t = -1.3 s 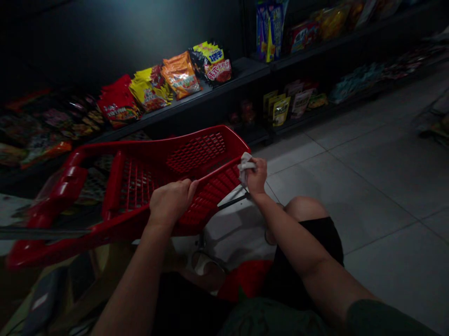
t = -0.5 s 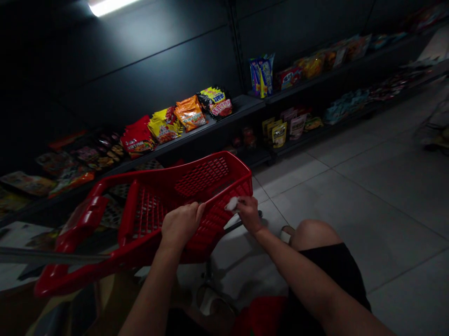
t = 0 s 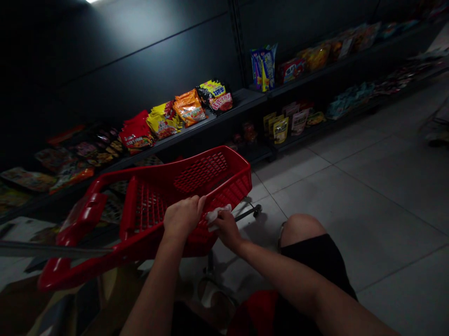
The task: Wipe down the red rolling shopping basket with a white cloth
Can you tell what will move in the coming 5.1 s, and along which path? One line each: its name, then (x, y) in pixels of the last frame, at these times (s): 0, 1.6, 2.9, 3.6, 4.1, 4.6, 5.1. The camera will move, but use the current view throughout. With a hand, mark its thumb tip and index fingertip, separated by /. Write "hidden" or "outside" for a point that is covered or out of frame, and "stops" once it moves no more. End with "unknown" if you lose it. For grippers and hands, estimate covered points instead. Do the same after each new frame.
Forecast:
red rolling shopping basket: (172, 205) (175, 205) (177, 209) (186, 195) (173, 206) (171, 212) (168, 212)
white cloth: (216, 217) (250, 193) (225, 209) (234, 210) (201, 249) (232, 210) (201, 261)
left hand: (204, 198)/(197, 207) (204, 199)/(197, 207) (198, 210)/(199, 214) (192, 191)/(194, 197) (183, 213)/(186, 226) (185, 217)/(189, 227) (178, 227)/(179, 241)
right hand: (213, 228)/(208, 226) (259, 187)/(258, 184) (219, 212)/(224, 202) (236, 208)/(226, 201) (204, 262)/(208, 244) (230, 205)/(226, 205) (202, 281)/(197, 270)

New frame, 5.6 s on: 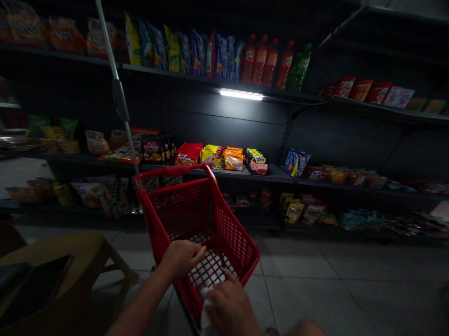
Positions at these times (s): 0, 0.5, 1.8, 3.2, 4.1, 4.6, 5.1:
red rolling shopping basket: (198, 231) (198, 236) (200, 247) (211, 259) (224, 244) (221, 239) (212, 232)
white cloth: (206, 310) (250, 269) (234, 276) (243, 282) (259, 293) (202, 306) (244, 292)
left hand: (205, 246)/(197, 261) (204, 250)/(192, 264) (180, 243)/(182, 217) (183, 238)/(180, 220) (195, 235)/(189, 214) (192, 228)/(189, 211) (185, 227)/(183, 208)
right hand: (213, 294)/(212, 289) (248, 265)/(244, 261) (240, 286)/(234, 279) (244, 309)/(236, 309) (262, 323)/(254, 318) outside/(164, 327) (255, 319)/(244, 314)

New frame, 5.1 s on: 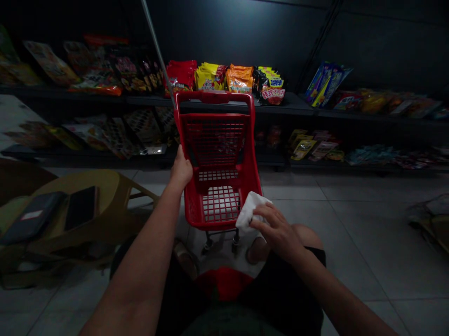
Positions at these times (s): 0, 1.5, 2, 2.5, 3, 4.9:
red rolling shopping basket: (218, 166) (211, 164) (211, 164) (211, 169) (213, 169) (209, 186)
white cloth: (251, 210) (219, 211) (241, 203) (221, 215) (236, 209) (273, 150)
left hand: (189, 161)/(182, 143) (182, 165)/(172, 144) (185, 162)/(174, 144) (181, 164)/(175, 143) (185, 163)/(181, 140) (182, 161)/(179, 146)
right hand: (261, 226)/(251, 224) (204, 230)/(201, 226) (237, 222)/(232, 222) (213, 235)/(208, 232) (245, 224)/(240, 228) (279, 144)/(278, 137)

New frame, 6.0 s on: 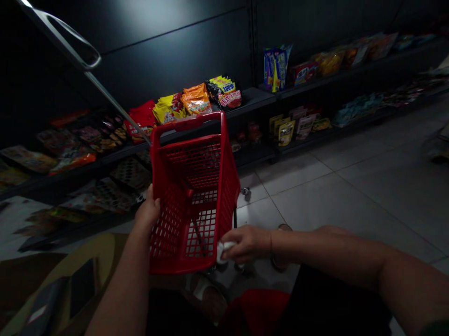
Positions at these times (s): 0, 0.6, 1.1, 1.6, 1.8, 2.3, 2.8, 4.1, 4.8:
red rolling shopping basket: (192, 196) (193, 206) (189, 207) (191, 210) (192, 210) (192, 210) (187, 207) (200, 199) (203, 228)
white cloth: (224, 251) (233, 166) (227, 219) (233, 175) (235, 171) (238, 176) (227, 211) (181, 276) (149, 229)
left hand: (160, 198)/(150, 186) (161, 205)/(151, 191) (157, 206)/(147, 193) (158, 208)/(148, 194) (158, 208)/(150, 194) (159, 210)/(149, 195) (155, 209)/(144, 195) (160, 214)/(154, 200) outside
right hand: (231, 258)/(223, 255) (235, 163)/(228, 156) (229, 224)/(222, 221) (233, 167)/(230, 163) (236, 167)/(232, 161) (239, 168)/(234, 164) (226, 207)/(225, 203) (186, 293)/(181, 289) (155, 239)/(149, 238)

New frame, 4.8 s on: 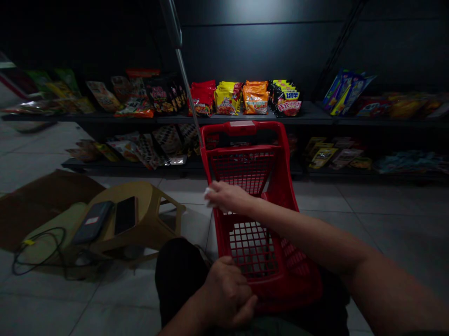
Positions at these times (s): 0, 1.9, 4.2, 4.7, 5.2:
red rolling shopping basket: (254, 213) (240, 204) (244, 197) stops
white cloth: (210, 195) (211, 191) (220, 225) (221, 243) (227, 260)
left hand: (251, 299)/(239, 305) (212, 200)/(206, 181) (216, 195)/(216, 178) (217, 196)/(219, 178) (215, 197)/(221, 181)
right hand: (214, 204)/(207, 202) (208, 190)/(209, 185) (215, 216)/(216, 212) (216, 229)/(216, 223) (217, 247)/(219, 241)

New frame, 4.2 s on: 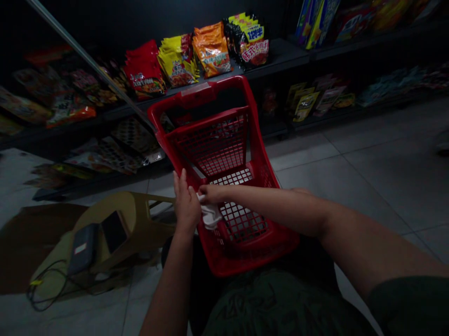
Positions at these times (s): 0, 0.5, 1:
white cloth: (209, 213) (214, 229) (224, 243)
right hand: (202, 206)/(201, 202) (206, 218)/(204, 213) (211, 234)/(211, 229)

